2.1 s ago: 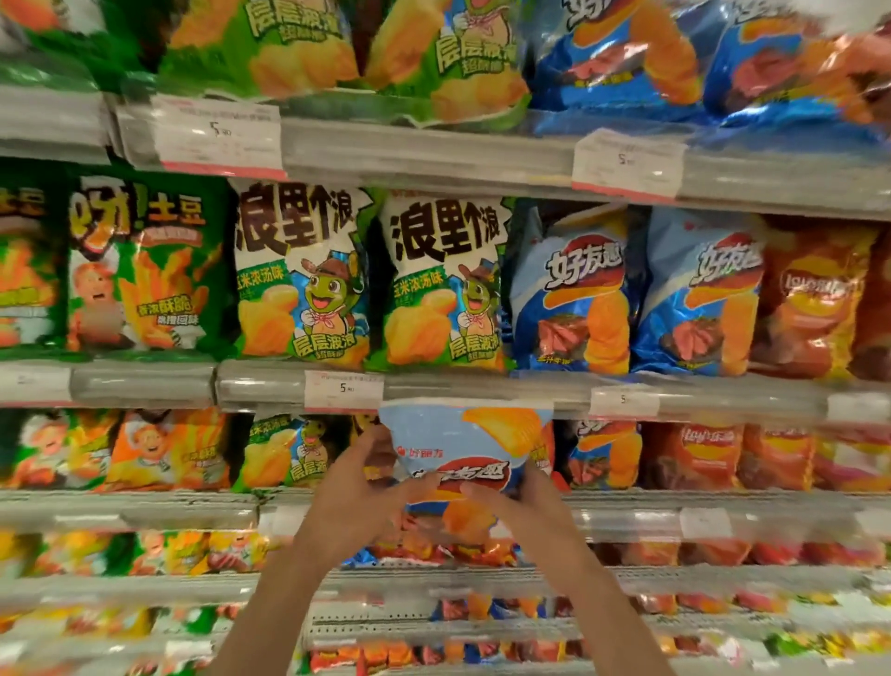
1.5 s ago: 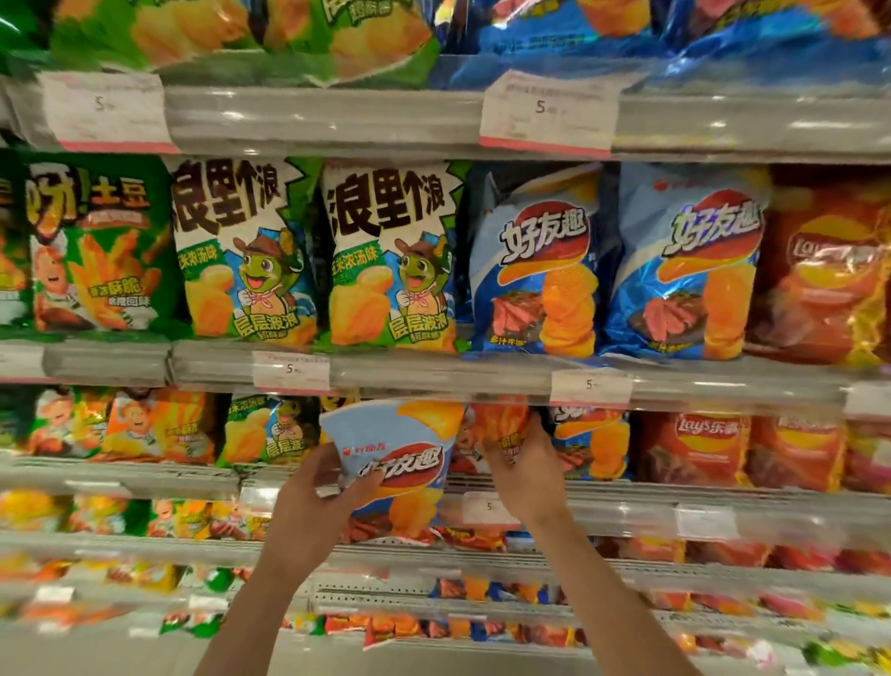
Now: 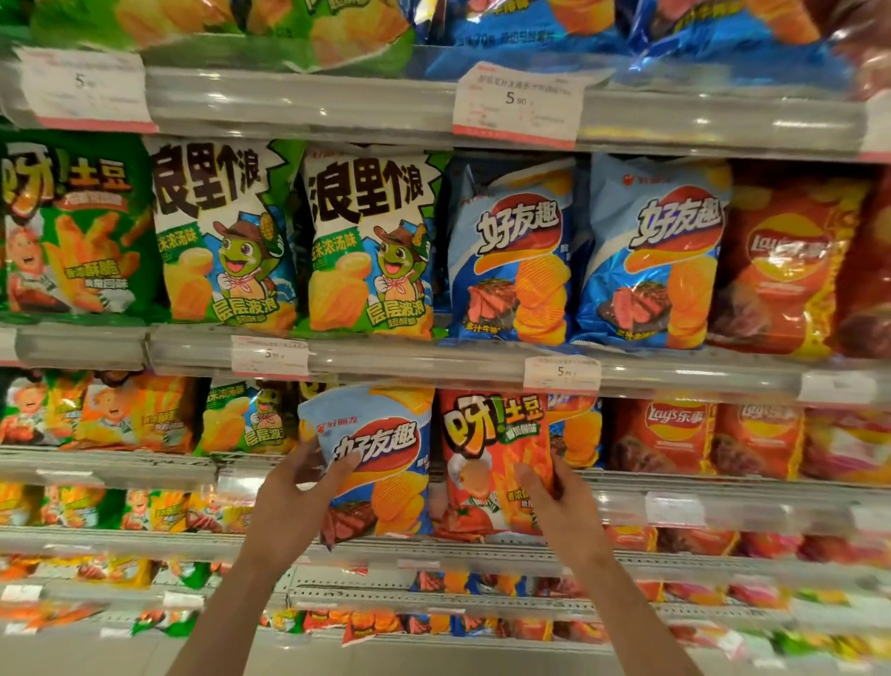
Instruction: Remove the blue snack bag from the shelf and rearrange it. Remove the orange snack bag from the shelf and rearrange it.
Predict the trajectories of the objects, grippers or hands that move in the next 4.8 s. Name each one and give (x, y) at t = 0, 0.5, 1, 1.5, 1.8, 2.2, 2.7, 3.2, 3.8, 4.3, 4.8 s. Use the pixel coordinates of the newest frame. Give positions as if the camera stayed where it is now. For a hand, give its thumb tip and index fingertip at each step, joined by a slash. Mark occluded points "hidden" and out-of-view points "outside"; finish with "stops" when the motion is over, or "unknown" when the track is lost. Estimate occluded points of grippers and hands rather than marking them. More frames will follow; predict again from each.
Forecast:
blue snack bag: (373, 463) (438, 448) (458, 421) (459, 408) (460, 423) (452, 417) (452, 417) (452, 417) hidden hidden hidden
red-orange tomato snack bag: (496, 463) (565, 479) (555, 474) (557, 472) (552, 474) (527, 480) (436, 496) (134, 496) outside outside outside
left hand: (352, 458)/(346, 443) (415, 424)/(405, 438) (441, 391)/(422, 389) (464, 416)/(427, 381) (468, 444)/(426, 393) (441, 452)/(417, 409) (273, 518)/(264, 491) outside outside outside outside
right hand: (519, 466)/(519, 458) (598, 499)/(597, 486) (582, 490)/(577, 486) (579, 488)/(576, 479) (572, 493)/(569, 486) (546, 508)/(541, 499) (461, 524)/(455, 511) (169, 527)/(182, 509) outside outside outside

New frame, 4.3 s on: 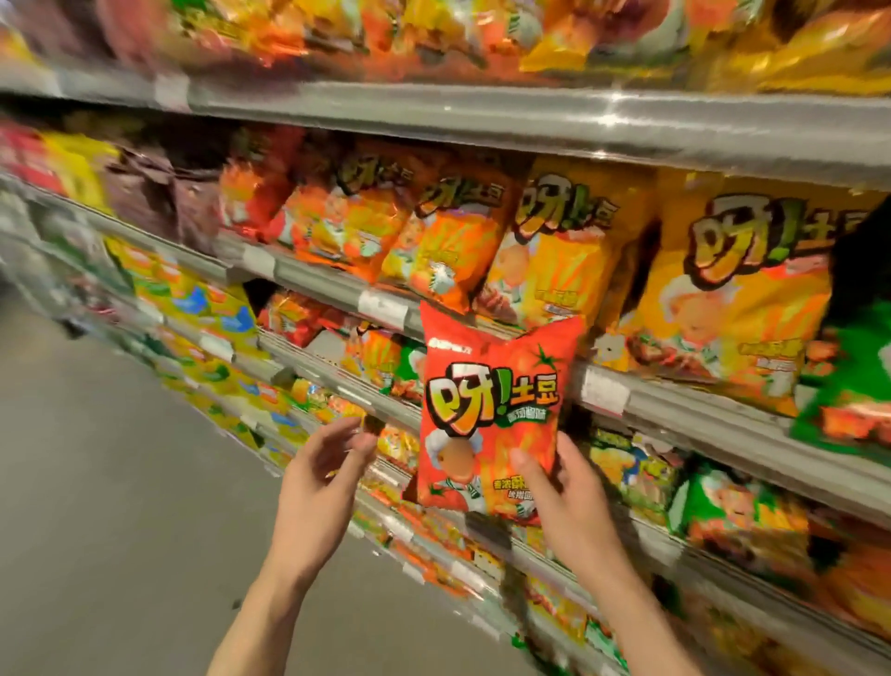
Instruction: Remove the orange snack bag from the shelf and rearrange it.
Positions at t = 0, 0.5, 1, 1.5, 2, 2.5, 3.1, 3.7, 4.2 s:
red-orange tomato snack bag: (490, 415) (370, 363) (313, 343) (301, 325) (306, 322) (303, 318) (320, 329) (323, 332) (327, 332)
left hand: (372, 441)/(367, 424) (234, 362)/(234, 349) (219, 325)/(222, 316) (251, 325)/(260, 309) (259, 314)/(261, 296) (265, 306)/(279, 299) (276, 314)/(283, 300) (278, 322)/(286, 294) (262, 317)/(270, 303)
right hand: (514, 452)/(513, 432) (354, 381)/(353, 369) (294, 349)/(307, 336) (296, 340)/(310, 322) (291, 325)/(306, 319) (261, 300)/(307, 311) (300, 311)/(312, 325) (300, 325)/(338, 315) (303, 335)/(325, 326)

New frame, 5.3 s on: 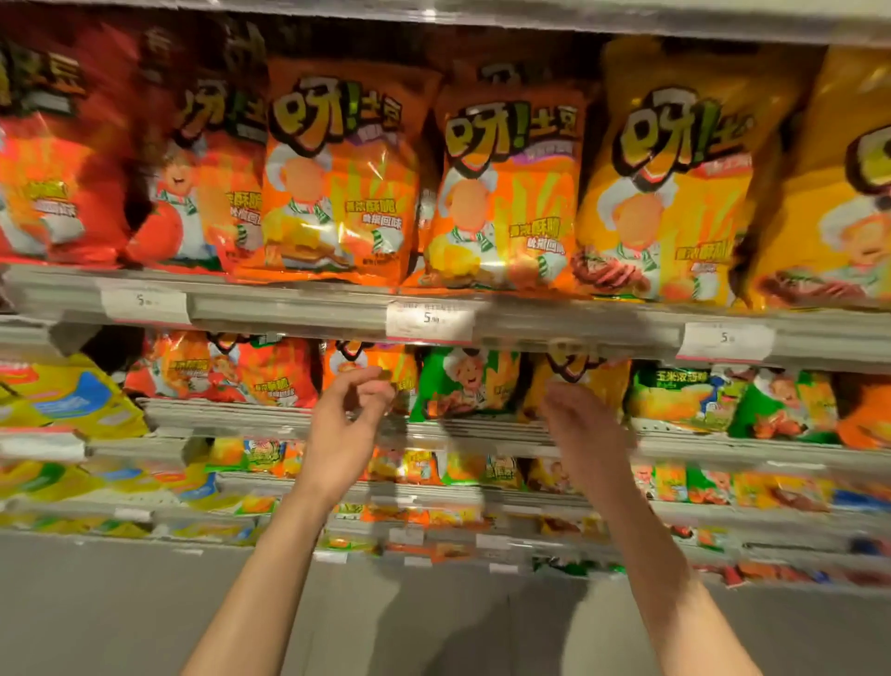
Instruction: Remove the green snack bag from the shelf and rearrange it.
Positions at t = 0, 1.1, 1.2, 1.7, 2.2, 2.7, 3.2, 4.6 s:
green snack bag: (468, 383) (462, 385) (465, 386) (493, 434) (695, 508) outside outside outside
orange snack bag: (866, 411) (866, 411) (866, 411) (866, 411) (866, 411) (866, 411) (866, 411) outside
left hand: (384, 390)/(385, 377) (389, 386)/(390, 361) (390, 386)/(389, 360) (396, 428)/(390, 400) (510, 503)/(506, 477) (768, 502)/(744, 475) (844, 455)/(845, 436) outside
right hand: (544, 402)/(540, 392) (476, 359)/(497, 347) (476, 365)/(490, 371) (501, 444)/(523, 404) (710, 544)/(718, 511) outside outside outside

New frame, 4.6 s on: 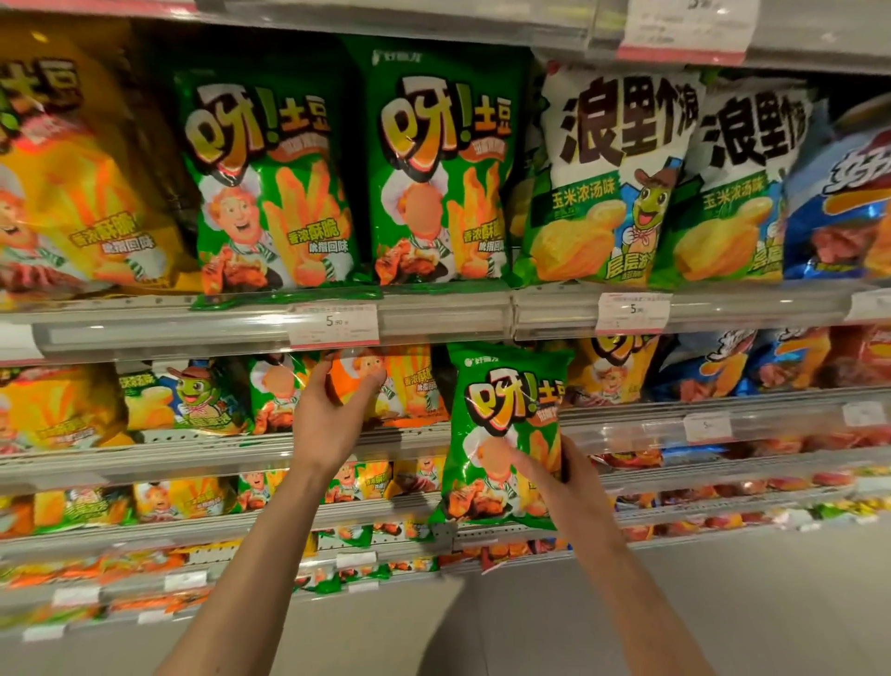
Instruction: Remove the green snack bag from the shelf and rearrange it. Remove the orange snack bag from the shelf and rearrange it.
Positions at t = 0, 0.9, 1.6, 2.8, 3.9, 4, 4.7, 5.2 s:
green snack bag: (504, 435) (403, 391) (399, 379) (382, 385) stops
orange snack bag: (390, 386) (281, 402) (286, 403) (255, 440) outside outside outside outside
left hand: (380, 369)/(355, 362) (253, 396)/(238, 377) (258, 403)/(240, 377) (217, 476)/(217, 439) outside outside outside outside
right hand: (513, 450)/(522, 433) (412, 373)/(428, 375) (407, 361)/(423, 358) (383, 483)/(391, 470) (135, 489)/(144, 481) (101, 486)/(104, 478) outside/(92, 389) (26, 430)/(108, 392)

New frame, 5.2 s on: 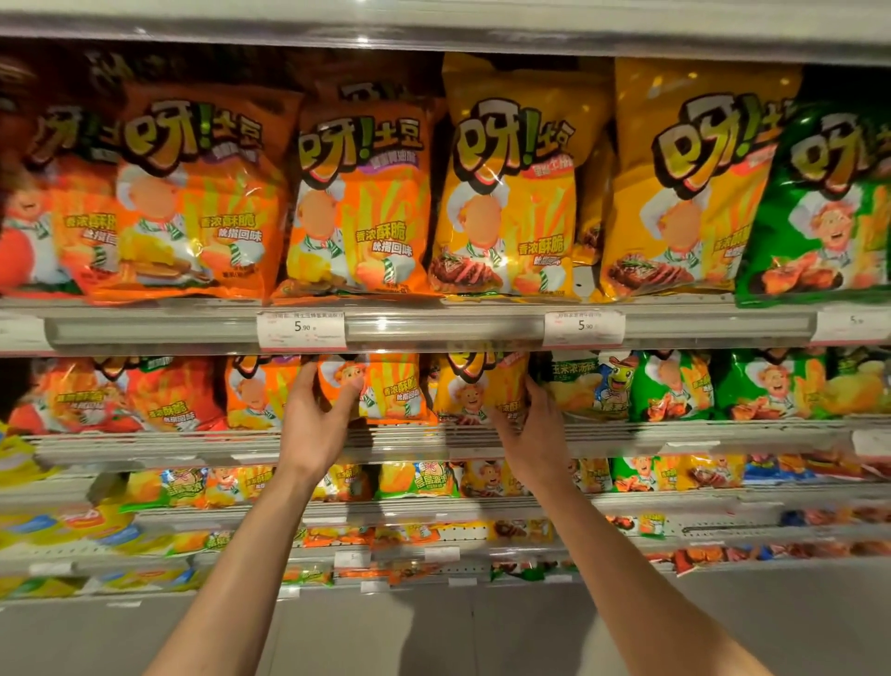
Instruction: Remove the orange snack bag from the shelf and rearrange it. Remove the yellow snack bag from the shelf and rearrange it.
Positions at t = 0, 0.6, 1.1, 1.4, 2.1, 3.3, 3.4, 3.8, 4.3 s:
orange snack bag: (373, 387) (383, 389) (383, 388) (383, 388) (388, 389) (401, 390) (401, 390) (401, 390) hidden
yellow snack bag: (479, 387) (477, 387) (480, 386) (482, 385) (472, 399) (753, 482) (802, 480) outside outside
left hand: (361, 376)/(331, 363) (370, 386)/(357, 385) (369, 387)/(349, 376) (366, 385)/(341, 366) (364, 385)/(340, 366) (569, 477)/(552, 450) (626, 477)/(607, 451) (764, 447)/(758, 426) (880, 423)/(865, 410)
right hand: (490, 405)/(528, 377) (489, 404)/(524, 380) (487, 377)/(514, 364) (492, 366)/(510, 364) (496, 361)/(499, 369) (766, 502)/(766, 477) (818, 506)/(807, 481) outside outside

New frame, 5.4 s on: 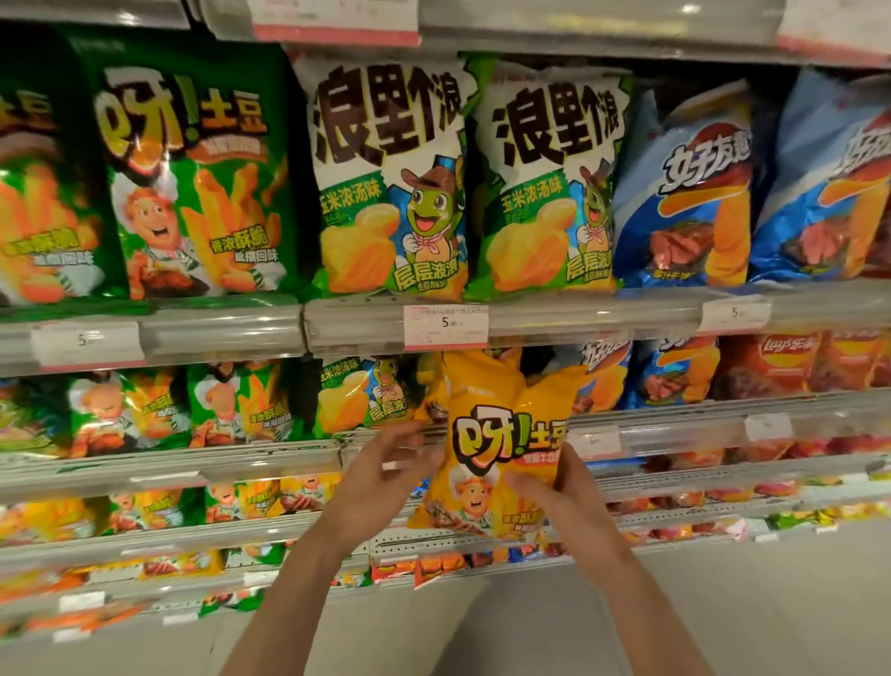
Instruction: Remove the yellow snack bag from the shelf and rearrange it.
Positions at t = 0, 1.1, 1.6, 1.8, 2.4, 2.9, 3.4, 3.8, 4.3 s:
yellow snack bag: (494, 449) (358, 440) (326, 440) (311, 443) (142, 497) outside outside outside outside
yellow snack bag: (434, 387) (471, 384) (465, 391) (460, 413) (304, 518) (109, 506) outside outside outside
left hand: (439, 453)/(427, 427) (352, 446)/(329, 425) (317, 441)/(301, 428) (298, 445)/(285, 429) (123, 507)/(101, 486) outside outside outside outside
right hand: (504, 474)/(520, 442) (461, 389)/(498, 358) (466, 363)/(513, 340) (453, 406)/(509, 371) (287, 543)/(368, 504) (81, 563)/(203, 479) outside outside outside

